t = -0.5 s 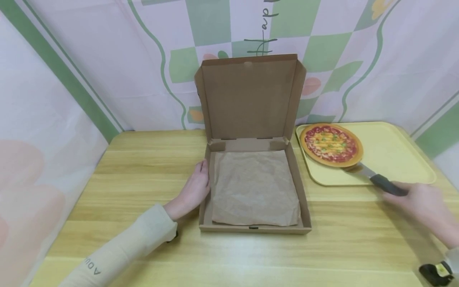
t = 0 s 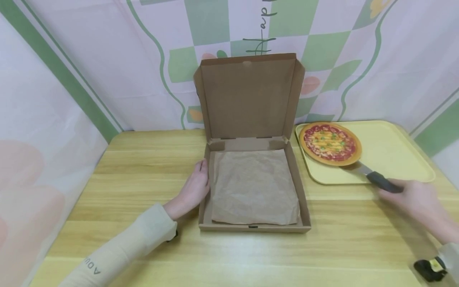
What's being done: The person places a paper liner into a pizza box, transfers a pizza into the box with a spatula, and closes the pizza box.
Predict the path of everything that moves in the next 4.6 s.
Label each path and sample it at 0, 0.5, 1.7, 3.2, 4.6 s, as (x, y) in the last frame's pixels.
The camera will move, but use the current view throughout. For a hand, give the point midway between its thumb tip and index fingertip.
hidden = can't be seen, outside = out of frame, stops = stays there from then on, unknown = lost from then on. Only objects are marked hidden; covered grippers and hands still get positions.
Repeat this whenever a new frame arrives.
metal spatula with black handle: (364, 170) (361, 168) (359, 166) (369, 171) (372, 179)
right hand: (389, 187) (385, 185) (382, 185) (395, 191) (401, 196)

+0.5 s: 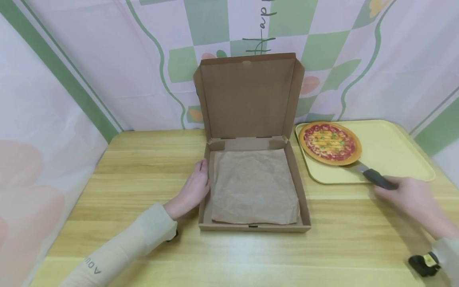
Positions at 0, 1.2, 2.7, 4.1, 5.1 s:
metal spatula with black handle: (361, 167) (359, 166) (368, 171) (372, 179) (372, 179)
right hand: (385, 184) (382, 184) (395, 190) (401, 196) (401, 195)

